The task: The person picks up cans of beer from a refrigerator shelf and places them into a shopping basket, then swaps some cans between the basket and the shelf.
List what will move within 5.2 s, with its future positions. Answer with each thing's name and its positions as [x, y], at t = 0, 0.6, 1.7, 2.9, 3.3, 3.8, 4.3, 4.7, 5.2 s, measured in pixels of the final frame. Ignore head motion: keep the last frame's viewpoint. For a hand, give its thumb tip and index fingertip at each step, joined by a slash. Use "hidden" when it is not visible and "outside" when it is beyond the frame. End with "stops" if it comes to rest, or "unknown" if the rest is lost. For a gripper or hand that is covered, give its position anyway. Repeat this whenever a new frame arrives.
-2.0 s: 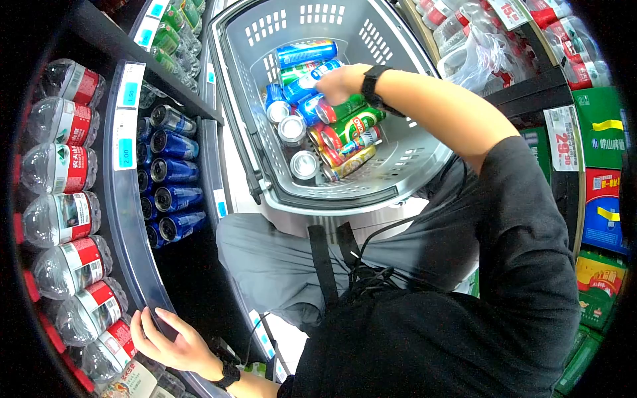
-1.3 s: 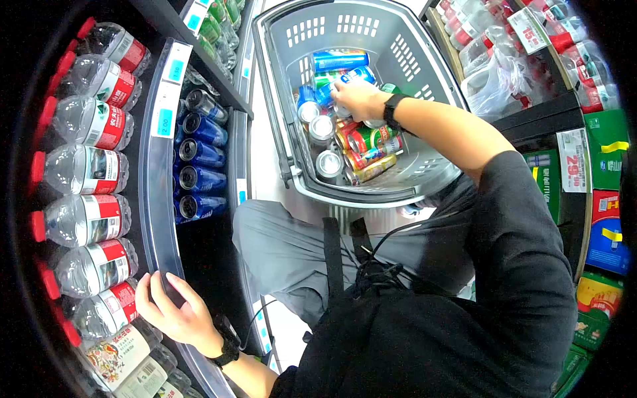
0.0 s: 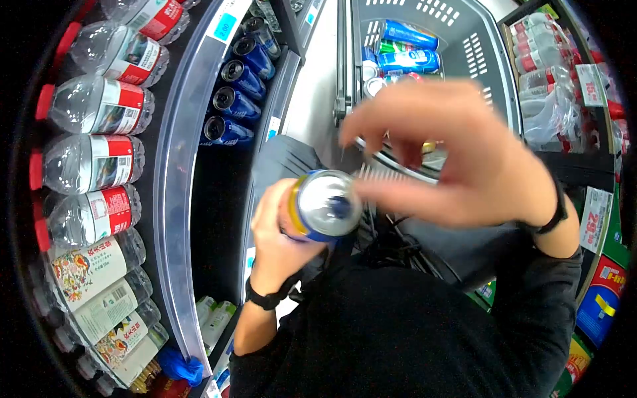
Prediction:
blue and yellow beer can: [318, 206] [207, 187] [205, 168] [205, 168] [205, 168] [205, 168] [203, 164] [199, 163] [189, 159]
blue and yellow beer can: [408, 62] [399, 61] [411, 45] [228, 208] [218, 184] [217, 180] [217, 178] [212, 176] [201, 170]
left hand: [328, 221]/[294, 176] [219, 177]/[198, 178] [226, 185]/[223, 181] [233, 208]/[209, 205] [228, 177]/[200, 179] [221, 176]/[175, 176] [224, 181]/[183, 162] [220, 177]/[179, 162] [206, 168]/[171, 158]
right hand: [373, 193]/[357, 136] [423, 74]/[421, 66] [419, 56]/[409, 26] [380, 207]/[366, 190] [394, 202]/[389, 189] [395, 210]/[399, 200] [391, 208]/[401, 203] [392, 208]/[404, 202] [423, 68]/[424, 59]

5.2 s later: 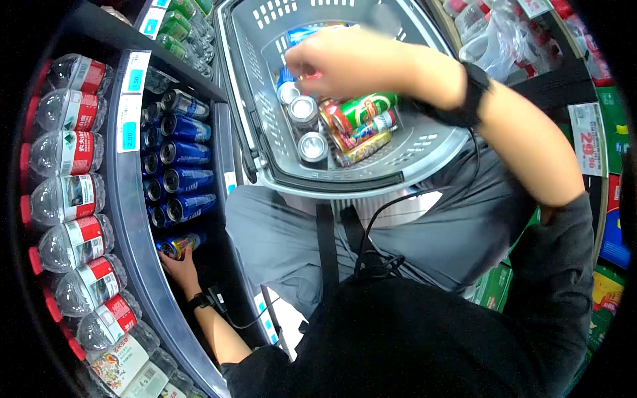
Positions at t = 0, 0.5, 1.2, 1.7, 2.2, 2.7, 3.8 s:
blue and yellow beer can: [183, 245] [183, 245] [181, 246] [185, 239] [164, 250] stops
blue and yellow beer can: [304, 36] [309, 36] [310, 40] [324, 27] [251, 300] [243, 270] [193, 244]
left hand: [186, 242]/[154, 245] [185, 246]/[155, 248] [186, 247]/[153, 246] [184, 243]/[161, 241] [222, 294]/[210, 280] [252, 276]/[222, 259] [205, 235]/[190, 240]
right hand: [306, 82]/[307, 69] [331, 44]/[322, 24] [330, 47]/[324, 26] [380, 40]/outside [317, 284]/[262, 275] [286, 280]/[231, 271] [294, 92]/[288, 77]

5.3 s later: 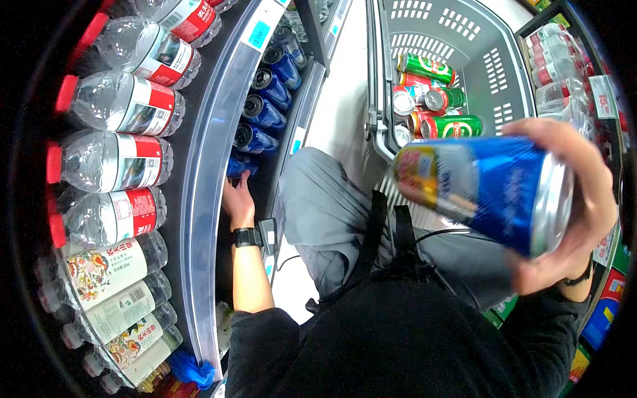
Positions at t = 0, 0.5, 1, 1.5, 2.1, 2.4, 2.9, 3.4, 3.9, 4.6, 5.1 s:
blue and yellow beer can: [483, 189] [394, 252] [267, 207] [246, 187] [249, 197] [252, 201] [251, 199] [253, 175] [250, 173] [232, 175] [226, 176]
left hand: [218, 170]/[225, 162] [298, 228]/[269, 199] [297, 199]/[264, 187] [261, 181]/[241, 178] [266, 193]/[239, 185] [252, 195]/[242, 189] [242, 193]/[278, 187] [254, 166]/[279, 167] [251, 164]/[278, 167] [241, 176]/[257, 175] [195, 170]/[203, 163]
right hand: [506, 261]/[541, 127] [406, 279]/[391, 212] [406, 253]/[391, 214] [422, 249]/[415, 223] [409, 253]/[406, 235] [410, 255]/[406, 241] [408, 248]/[410, 236] [419, 241]/[429, 234] [424, 239]/[430, 228] [423, 267]/[423, 256] [434, 257]/[427, 237]

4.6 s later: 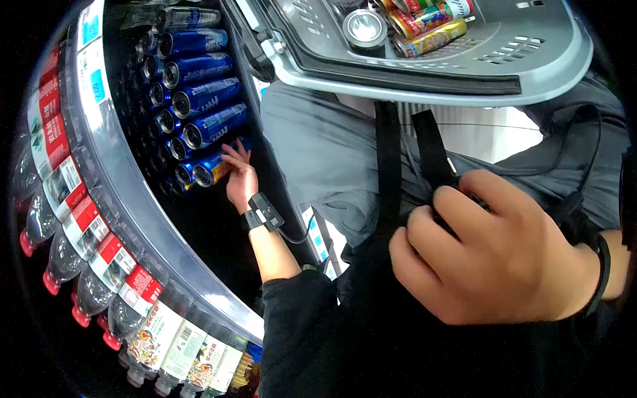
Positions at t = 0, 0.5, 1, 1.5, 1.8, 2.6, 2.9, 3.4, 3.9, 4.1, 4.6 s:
left hand: [229, 160]/[247, 145] [188, 183]/[195, 167] [170, 171]/[171, 166] [193, 167]/[201, 149] [195, 160]/[196, 144] [228, 183]/[231, 167] [236, 182]/[236, 164] [237, 207]/[237, 189] [247, 198]/[247, 186] stops
right hand: [437, 257]/[433, 241] [457, 232]/[441, 199] [457, 220]/[441, 190] [452, 226]/[436, 201] [445, 230]/[441, 217] [439, 153]/[445, 132] outside [426, 3]/outside [420, 14]/outside [406, 40]/[353, 14] [389, 35]/[347, 11]

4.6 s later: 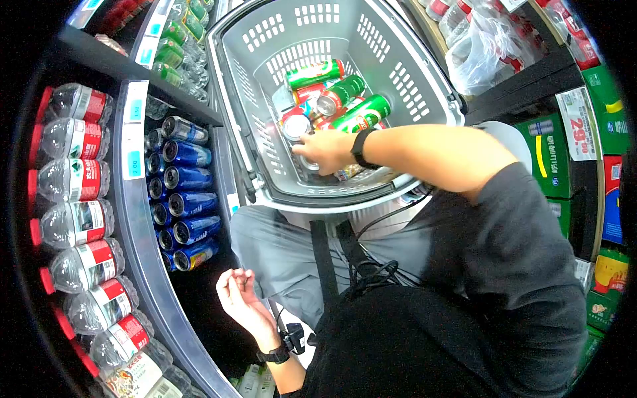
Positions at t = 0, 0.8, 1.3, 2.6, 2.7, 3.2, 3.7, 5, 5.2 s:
red and white beer can: [312, 159] [267, 247] [240, 298] [200, 295] stops
red beer can with colorful artwork: [297, 128] hidden hidden [295, 134] [294, 130] [275, 175] [250, 308] [225, 306] [224, 306]
left hand: [229, 278]/[229, 269] [277, 304]/[227, 254] [218, 308]/[216, 302] [210, 297]/[201, 301] [220, 298]/[213, 298] [261, 306]/[248, 275] [219, 325]/[225, 300] [228, 304]/[204, 312] [229, 307]/[199, 312]
right hand: [322, 168]/[296, 152] [258, 190]/[263, 179] [254, 251]/[258, 238] [299, 137]/[293, 115] [294, 129]/[297, 106] [289, 155]/[276, 82] [308, 306]/[271, 288] [309, 281]/[307, 270] [307, 281]/[307, 271]

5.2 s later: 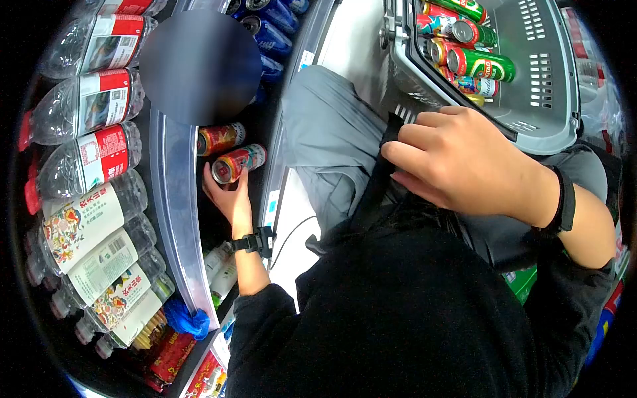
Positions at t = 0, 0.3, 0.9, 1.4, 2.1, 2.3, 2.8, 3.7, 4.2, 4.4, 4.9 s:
red and white beer can: [221, 137] [221, 137] [220, 134] [219, 131] hidden hidden hidden [208, 118] stops
red beer can with colorful artwork: [239, 163] [241, 163] [239, 148] [239, 145] [222, 124] [221, 122] [221, 121] [223, 149] [216, 167] stops
left hand: [246, 167]/[207, 159] [243, 175]/[210, 141] [236, 146]/[209, 136] [243, 155]/[218, 128] [223, 128]/[197, 108] [222, 123]/[196, 104] [224, 119]/[195, 104] [222, 148]/[199, 148] [216, 165]/[194, 162] [219, 167]/[193, 161] [221, 179]/[203, 162]
right hand: [409, 170]/[421, 157] [413, 172]/[422, 159] [413, 172]/[420, 159] [418, 169]/[422, 160] [421, 174]/[422, 162] [421, 176]/[422, 163] [428, 180]/[432, 169] [422, 185]/[419, 177] [425, 180]/[421, 170] [421, 180]/[425, 171] [496, 1]/outside

